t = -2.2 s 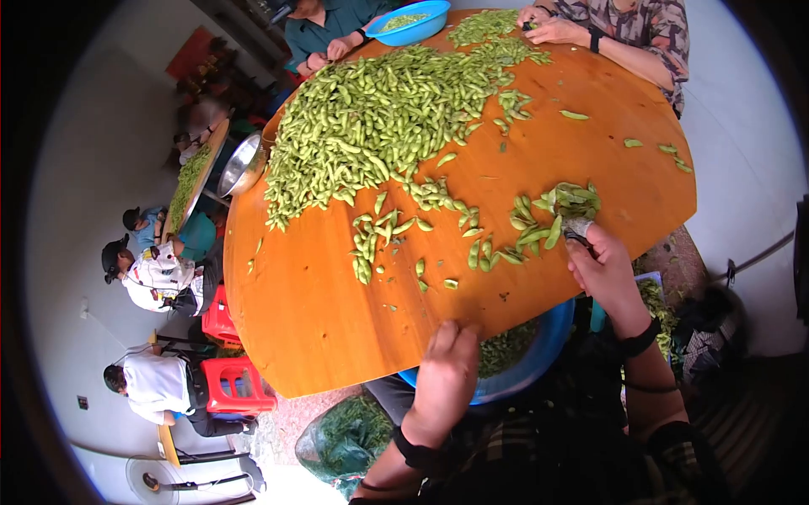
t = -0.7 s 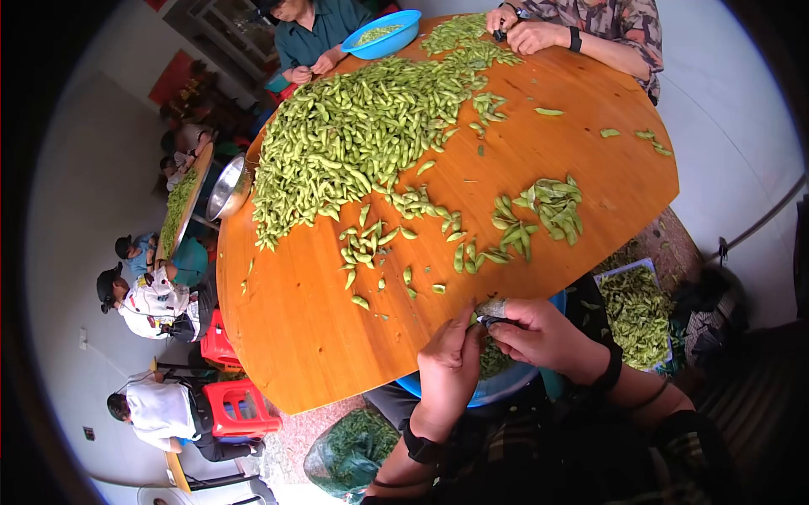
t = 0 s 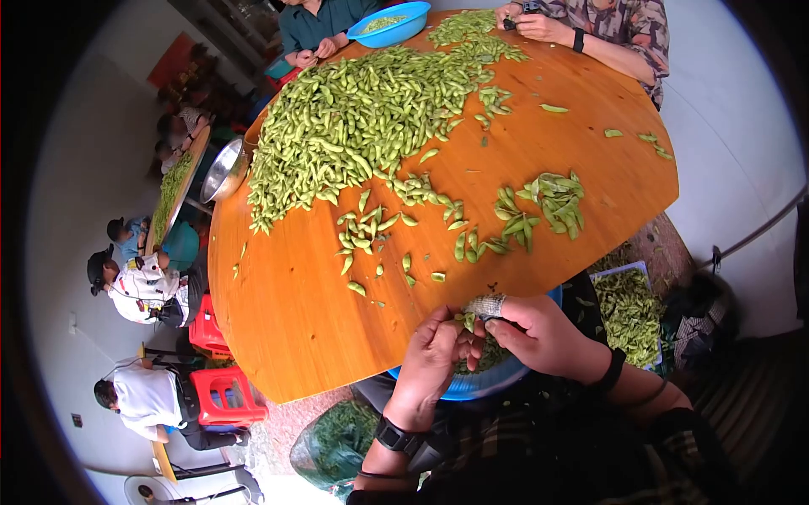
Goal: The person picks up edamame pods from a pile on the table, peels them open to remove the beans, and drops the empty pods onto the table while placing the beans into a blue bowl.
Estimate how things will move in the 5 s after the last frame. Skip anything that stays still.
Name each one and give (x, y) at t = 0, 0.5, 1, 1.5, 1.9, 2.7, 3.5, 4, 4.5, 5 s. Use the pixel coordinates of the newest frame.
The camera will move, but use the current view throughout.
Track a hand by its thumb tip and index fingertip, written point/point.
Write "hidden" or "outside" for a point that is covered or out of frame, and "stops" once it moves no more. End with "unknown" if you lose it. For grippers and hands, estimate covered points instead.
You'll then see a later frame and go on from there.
small pod cutter with teal handle: (493, 321) (493, 322) (568, 220) (559, 233) (490, 308) (495, 324) (530, 267) (563, 228) (564, 228) (548, 250)
green edamame pod: (468, 321) (464, 319) (552, 215) hidden hidden hidden hidden hidden hidden hidden
green edamame pod: hidden hidden hidden (348, 263) (467, 310) (473, 325) (505, 265) hidden hidden hidden
green edamame pod: (356, 288) (356, 288) (356, 288) (356, 288) (356, 288) (356, 288) (356, 288) (356, 288) (356, 288) (372, 298)
left hand: (458, 317)/(474, 314) (464, 319)/(473, 318) (429, 342)/(438, 328) (359, 271)/(352, 266) (468, 321)/(464, 291) (474, 336)/(473, 306) (466, 356)/(475, 335) (398, 333)/(397, 325) (445, 352)/(447, 340) (373, 303)/(373, 297)
right hand: (492, 326)/(483, 325) (488, 327)/(474, 319) (563, 227)/(556, 227) (556, 242)/(543, 235) (490, 316)/(493, 330) (494, 334)/(486, 337) (524, 277)/(511, 260) (559, 230)/(559, 239) (559, 230)/(560, 240) (548, 261)/(537, 252)

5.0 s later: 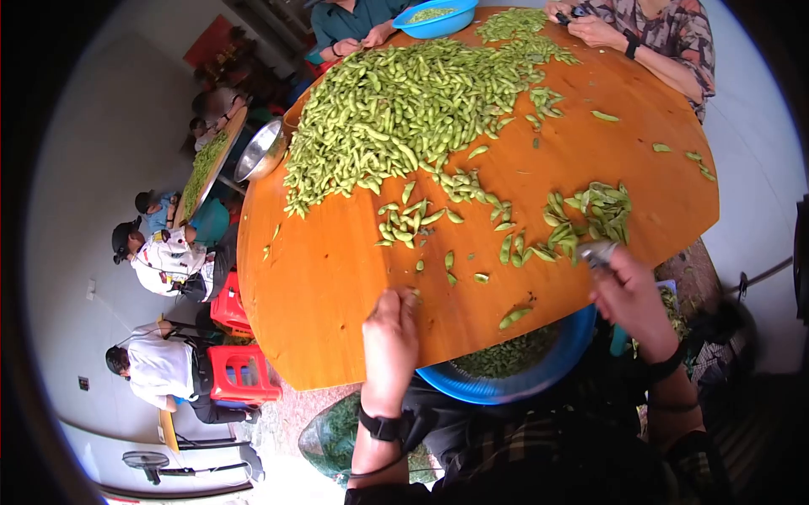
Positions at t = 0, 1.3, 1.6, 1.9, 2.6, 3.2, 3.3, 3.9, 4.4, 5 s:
small pod cutter with teal handle: (595, 263) (541, 334) (544, 333) (544, 335) (545, 327) (536, 316) (536, 311) (538, 322) (587, 237) (550, 288)
green edamame pod: (410, 294) (520, 333) (524, 332) (525, 333) (516, 329) (513, 312) (515, 313) (518, 323) (570, 234) hidden
green edamame pod: (449, 260) (449, 260) (449, 260) (449, 260) (449, 260) (449, 260) (449, 260) (449, 260) (449, 260) (500, 282)
left hand: (411, 300)/(411, 294) (510, 336)/(515, 301) (516, 336)/(522, 304) (516, 336)/(521, 303) (515, 338)/(522, 306) (502, 315)/(513, 294) (510, 314)/(521, 293) (513, 333)/(516, 317) (477, 344)/(482, 336) (500, 285)/(504, 274)
right hand: (594, 274)/(584, 263) (540, 347)/(538, 351) (543, 345)/(537, 345) (545, 347)/(542, 352) (541, 339)/(531, 336) (530, 326)/(522, 318) (525, 324)/(525, 323) (521, 329)/(535, 329) (579, 248)/(585, 254) (551, 295)/(535, 288)

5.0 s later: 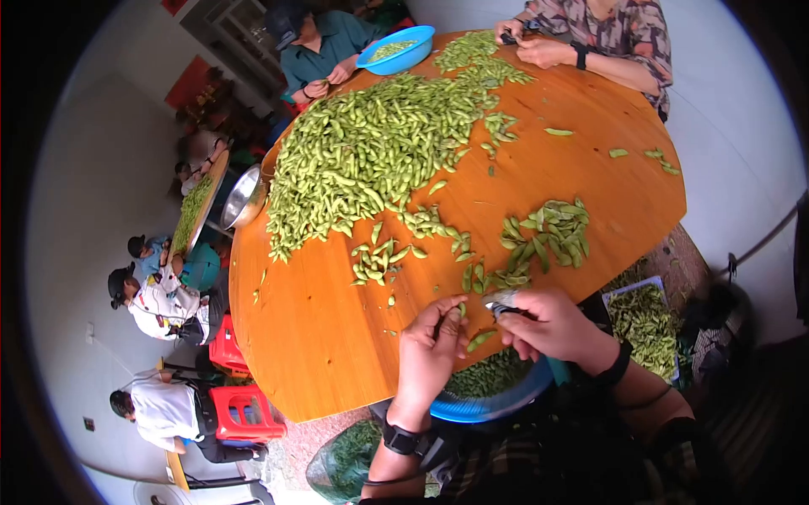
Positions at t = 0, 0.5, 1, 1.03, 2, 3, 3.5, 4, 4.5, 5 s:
small pod cutter with teal handle: (506, 311) (496, 331) (496, 338) (496, 338) (475, 338) (549, 254) (550, 258) (482, 323) (487, 336) (485, 348)
green edamame pod: (461, 309) (476, 331) (475, 339) (475, 339) (453, 339) hidden hidden hidden hidden hidden
green edamame pod: hidden hidden hidden hidden hidden hidden (376, 274) (453, 317) (466, 333) (458, 334)
left hand: (458, 313)/(463, 302) (466, 332)/(474, 316) (473, 347)/(469, 325) (472, 348)/(469, 326) (442, 337)/(455, 327) (387, 306)/(383, 304) (375, 283)/(372, 266) (459, 330)/(451, 297) (471, 350)/(461, 315) (463, 350)/(451, 318)
right hand: (506, 317)/(492, 312) (493, 340)/(482, 341) (494, 348)/(483, 343) (493, 347)/(482, 344) (466, 347)/(460, 348) (542, 259)/(541, 262) (546, 262)/(540, 261) (477, 330)/(483, 342) (483, 346)/(481, 354) (476, 354)/(485, 356)

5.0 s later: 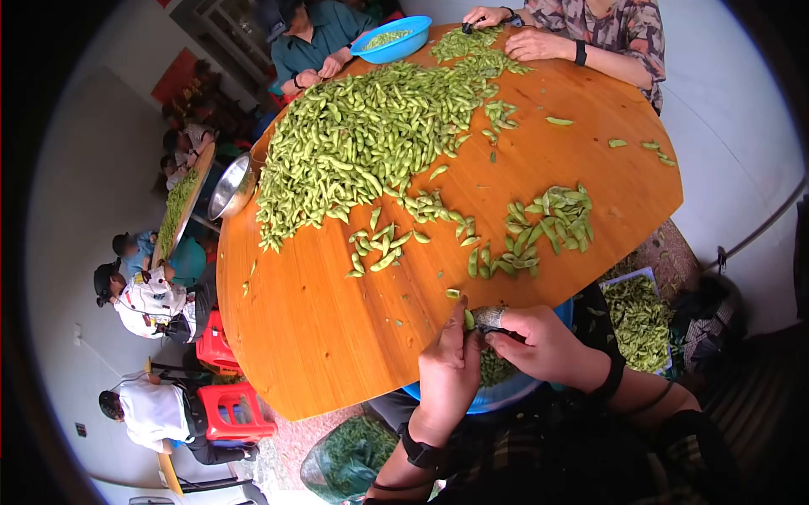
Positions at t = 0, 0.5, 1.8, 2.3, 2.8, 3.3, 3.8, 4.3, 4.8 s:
small pod cutter with teal handle: (498, 332) (493, 325) (493, 318) (556, 243) (476, 318) (496, 330) (495, 331) (482, 328) (490, 303)
green edamame pod: hidden hidden hidden hidden (442, 299) (473, 326) (475, 332) (447, 329) (437, 323)
left hand: (473, 336)/(461, 302) (461, 337)/(469, 312) (452, 354)/(460, 336) (383, 270)/(379, 261) (448, 305)/(445, 298) (474, 337)/(464, 299) (473, 342)/(464, 306) (452, 326)/(458, 311) (419, 316)/(430, 302)
right hand: (490, 339)/(498, 340) (491, 337)/(481, 344) (492, 323)/(479, 308) (550, 250)/(556, 258) (475, 326)/(472, 318) (494, 342)/(487, 344) (492, 340)/(486, 345) (474, 336)/(461, 330) (484, 307)/(474, 292)

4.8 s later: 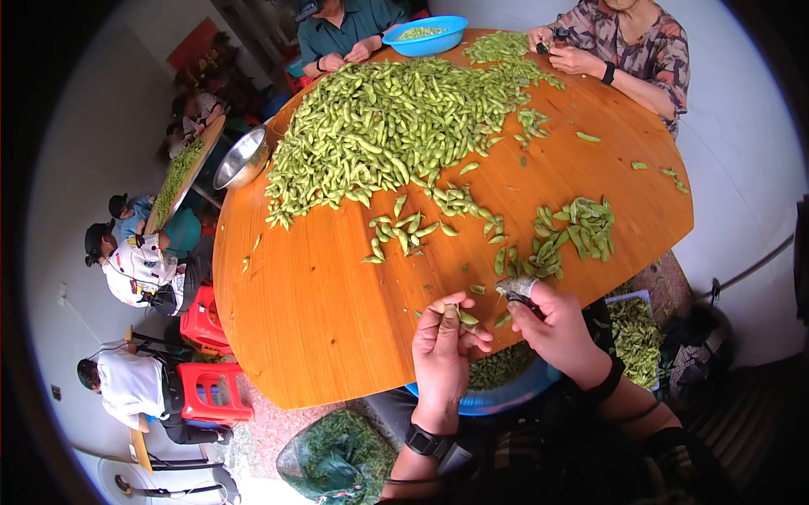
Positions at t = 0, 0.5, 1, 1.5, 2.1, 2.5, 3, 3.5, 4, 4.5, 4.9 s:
small pod cutter with teal handle: (521, 300) (498, 321) (504, 323) (505, 330) (490, 359) (577, 251) (594, 242) (597, 240) (648, 338) (658, 345) (652, 357)
green edamame pod: (465, 317) (476, 319) (481, 320) (474, 319) (476, 343) (563, 243) hidden hidden hidden hidden hidden
pile of empty edamame shells: (574, 232) (574, 232) (574, 232) (574, 232) (574, 232) (574, 232) (574, 232) (574, 232) (578, 230) (600, 226) (643, 219)
left hand: (448, 307)/(459, 294) (461, 307)/(469, 298) (471, 318)/(476, 305) (461, 320)/(466, 303) (468, 360)/(474, 345) (486, 389)/(493, 379) (508, 330)/(506, 317) (511, 324)/(506, 306) (551, 275)/(516, 230) (592, 235)/(549, 198) (663, 237)/(649, 189)
right hand: (515, 304)/(505, 288) (488, 331)/(500, 315) (495, 330)/(504, 326) (489, 333)/(512, 334) (478, 366)/(492, 363) (565, 254)/(581, 258) (583, 246)/(593, 260) (592, 249)/(597, 260) (645, 341)/(641, 341) (655, 349)/(649, 348) (648, 359)/(644, 361)

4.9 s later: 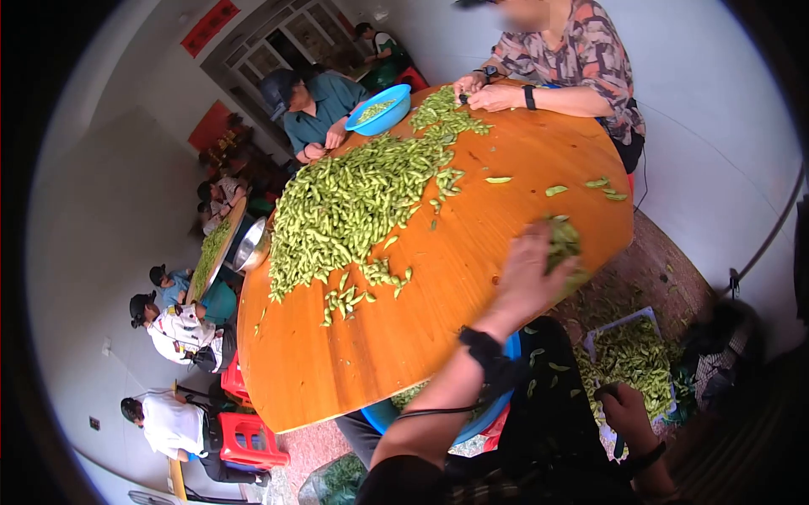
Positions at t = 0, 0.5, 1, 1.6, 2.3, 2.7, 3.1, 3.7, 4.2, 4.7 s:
small pod cutter with teal handle: (608, 393) (609, 407) (564, 380) (543, 379) hidden hidden hidden (383, 374) (392, 375) (396, 374)
bunch of whole edamame pods: hidden hidden (339, 229) (380, 270) (385, 302) (369, 308) stops
green edamame pod: hidden hidden hidden hidden hidden hidden hidden (370, 370) (381, 370) (387, 368)
left hand: (573, 265)/(547, 217) (400, 259)/(385, 242) (350, 237)/(329, 224) (390, 262)/(380, 238) (362, 309)/(351, 287) (315, 337)/(314, 329) (344, 314)/(335, 314) (379, 382)/(372, 357) (391, 379)/(384, 355) (398, 377)/(396, 355)
right hand: (603, 395)/(600, 397) (607, 409)/(600, 413) (562, 386)/(564, 391) (540, 385)/(542, 384) (544, 391)/(548, 393) (540, 395)/(539, 388) (521, 409)/(521, 400) (382, 383)/(385, 386) (387, 381)/(387, 387) (393, 381)/(392, 388)

